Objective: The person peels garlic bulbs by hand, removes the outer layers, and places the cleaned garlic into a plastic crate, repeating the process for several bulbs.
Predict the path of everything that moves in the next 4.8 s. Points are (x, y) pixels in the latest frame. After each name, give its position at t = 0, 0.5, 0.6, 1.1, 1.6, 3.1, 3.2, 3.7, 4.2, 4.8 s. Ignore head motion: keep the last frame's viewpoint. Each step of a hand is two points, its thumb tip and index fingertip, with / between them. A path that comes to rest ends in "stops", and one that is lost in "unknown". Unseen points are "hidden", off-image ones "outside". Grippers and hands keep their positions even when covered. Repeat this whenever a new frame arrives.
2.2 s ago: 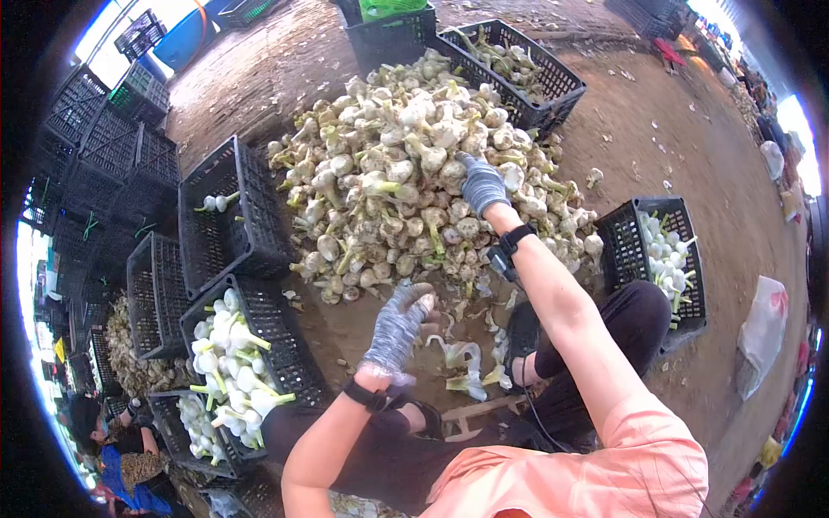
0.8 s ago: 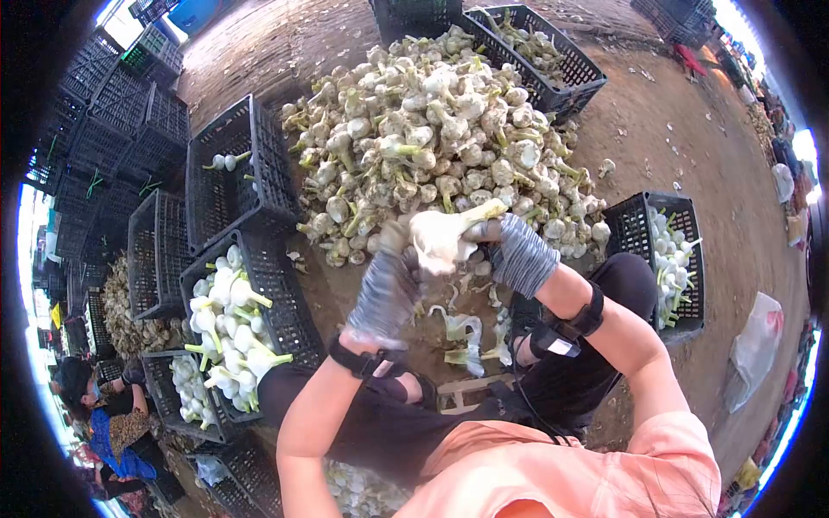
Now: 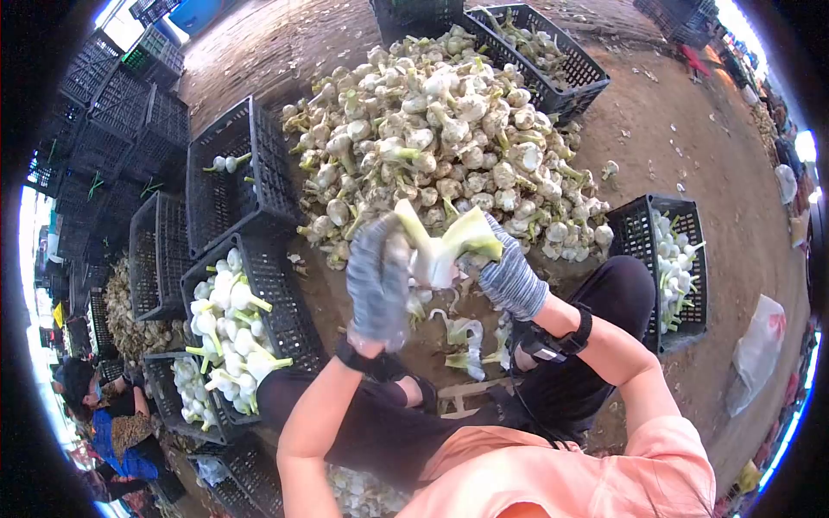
garlic bulb with stalk: (427, 255) (443, 270) (447, 274) (397, 236) (393, 244) (288, 160) stops
left hand: (412, 238)/(401, 218) (430, 263)/(426, 248) (429, 269)/(432, 253) (369, 232)/(378, 233) (363, 231)/(374, 228) (458, 283)/(424, 226) (424, 265)/(422, 227) (415, 245)/(415, 221) (420, 257)/(417, 246) (405, 243)/(404, 233)
right hand: (462, 256)/(458, 228) (476, 221)/(460, 226) (469, 222)/(457, 226) (483, 305)/(455, 270) (444, 236)/(443, 233) (453, 239)/(453, 233) (454, 242)/(449, 234) (451, 259)/(447, 243) (458, 229)/(448, 230) (441, 259)/(444, 228)

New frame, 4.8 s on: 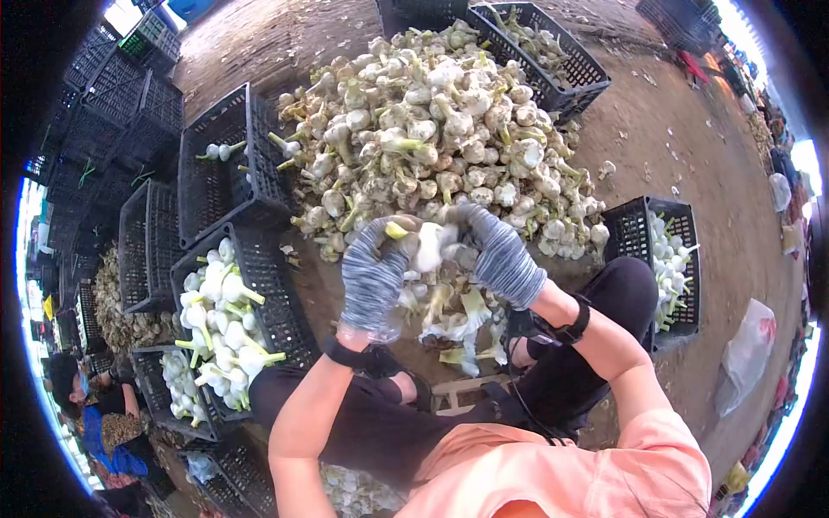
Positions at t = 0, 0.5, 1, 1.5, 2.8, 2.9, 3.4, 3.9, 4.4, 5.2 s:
garlic bulb with stalk: (426, 247) (405, 232) (401, 238) (220, 159) (240, 164) stops
garlic bulb with stalk: hidden hidden hidden hidden (432, 245) (430, 244) (414, 232) (425, 246) (422, 260) (420, 240)
left hand: (412, 235)/(412, 224) (377, 229)/(378, 223) (377, 234)/(378, 228) (202, 200)/(217, 189) (449, 275)/(425, 220) (439, 269)/(430, 223) (375, 221)/(410, 218) (441, 247)/(418, 223) (386, 232)/(413, 232) (396, 222)/(418, 210)
right hand: (448, 252)/(451, 220) (523, 260)/(488, 263) (428, 239)/(438, 220) (526, 162)/(536, 152) (453, 235)/(454, 229) (454, 235)/(449, 230) (451, 266)/(440, 247) (465, 250)/(449, 225) (458, 237)/(442, 240) (489, 224)/(451, 219)

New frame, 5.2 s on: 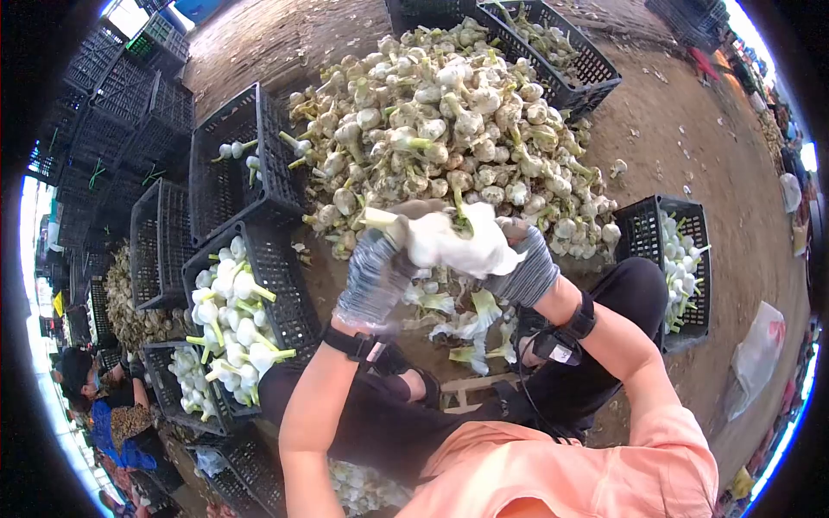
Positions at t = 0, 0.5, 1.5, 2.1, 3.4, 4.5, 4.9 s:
garlic bulb with stalk: (426, 241) (384, 236) (232, 182) stops
garlic bulb with stalk: hidden hidden (466, 207) (431, 228) (414, 236) (233, 143) (232, 169)
left hand: (403, 222)/(427, 210) (354, 215)/(378, 210) (463, 244)/(433, 201) (401, 224)/(427, 216) (379, 220)/(402, 213) (205, 200)/(220, 186) (412, 227)/(408, 217)
right hand: (497, 223)/(460, 219) (475, 325)/(469, 305) (486, 208)/(469, 189) (457, 235)/(451, 227) (456, 258)/(448, 258) (512, 213)/(514, 196) (517, 180)/(521, 176)

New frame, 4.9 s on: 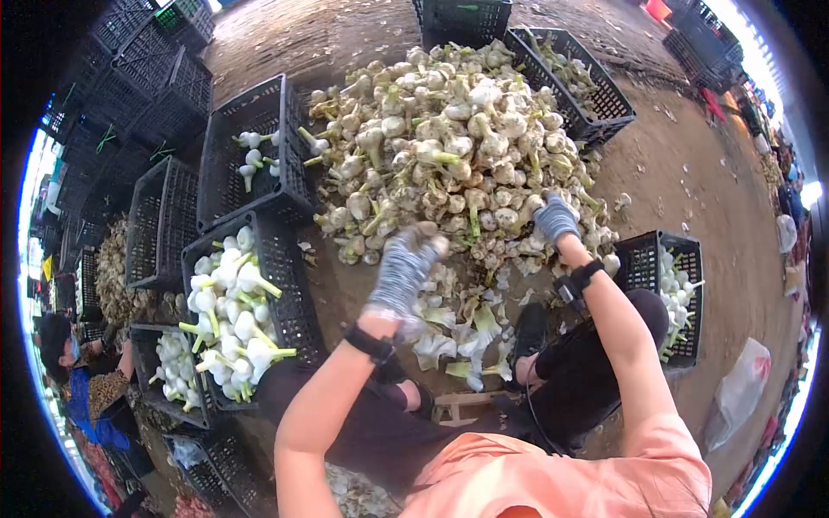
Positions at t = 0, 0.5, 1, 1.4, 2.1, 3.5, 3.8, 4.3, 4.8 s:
garlic bulb with stalk: (536, 205) (472, 252) (485, 255) (473, 239) (479, 256) (450, 238) (475, 243) (473, 239) (434, 231)
left hand: (442, 239)/(436, 228) (488, 281)/(464, 231) (491, 288)/(466, 236) (457, 250)/(461, 230) (463, 248)/(461, 239) (419, 231)/(429, 224) (448, 243)/(449, 232) (445, 241)/(445, 233) (403, 229)/(418, 230)
right hand: (534, 205)/(537, 202) (495, 244)/(489, 244) (491, 242)/(486, 236) (499, 248)/(493, 237) (493, 263)/(488, 245) (490, 341)/(466, 314) (486, 240)/(485, 240) (489, 243)/(489, 236) (499, 306)/(491, 291)

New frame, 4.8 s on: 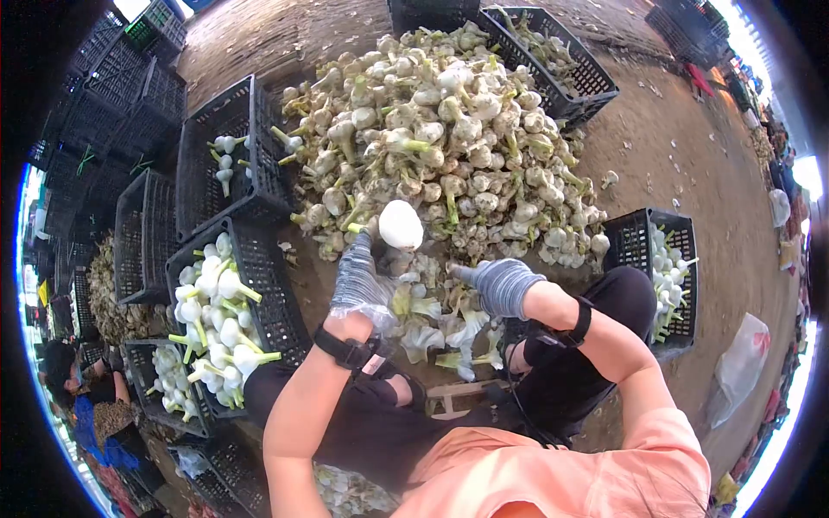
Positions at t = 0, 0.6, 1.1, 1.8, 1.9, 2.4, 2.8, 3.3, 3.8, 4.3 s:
garlic bulb with stalk: (399, 225) (414, 246) (418, 254) (237, 159) stops
garlic bulb with stalk: hidden hidden hidden hidden hidden (460, 243) (455, 254) (447, 241) (418, 256) (444, 250)
left hand: (369, 224)/(386, 224) (394, 230)/(396, 240) (398, 233)/(398, 247) (271, 185)/(289, 185) (322, 193)/(334, 195) (465, 271)/(456, 240) (465, 281)/(446, 229) (451, 263)/(438, 220) (389, 223)/(423, 229) (429, 243)/(433, 227)
right hand: (477, 298)/(469, 282) (427, 246)/(438, 232) (436, 251)/(439, 239) (523, 212)/(531, 199) (522, 213)/(532, 201) (459, 264)/(468, 229) (461, 242)/(463, 229) (466, 232)/(464, 227) (456, 262)/(451, 246) (469, 249)/(455, 234)

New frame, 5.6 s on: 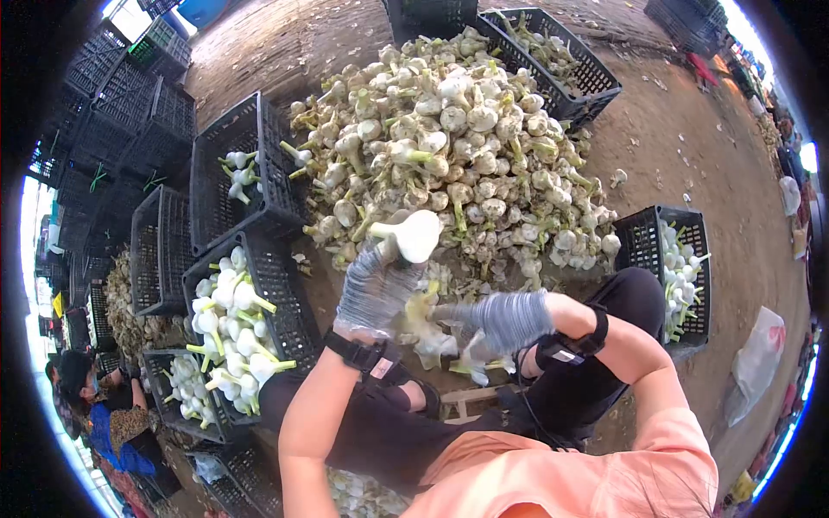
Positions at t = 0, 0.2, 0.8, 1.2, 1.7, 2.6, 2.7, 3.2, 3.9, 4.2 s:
garlic bulb with stalk: (416, 236) (436, 244) (445, 263) (440, 267) (441, 269) (420, 264) (421, 264) (427, 268) (244, 173) hidden
left hand: (389, 240)/(407, 217) (411, 250)/(417, 220) (420, 271)/(431, 242) (413, 271)/(422, 250) (411, 264)/(417, 246) (390, 257)/(400, 248) (392, 258)/(395, 257) (401, 268)/(405, 240) (220, 213)/(233, 198) (297, 211)/(309, 201)
right hand: (469, 341)/(448, 319) (470, 296)/(463, 285) (467, 249)/(465, 245) (470, 258)/(471, 241) (463, 259)/(460, 253) (446, 276)/(446, 275) (448, 289)/(443, 288) (458, 256)/(466, 234) (502, 318)/(503, 309) (536, 307)/(536, 303)

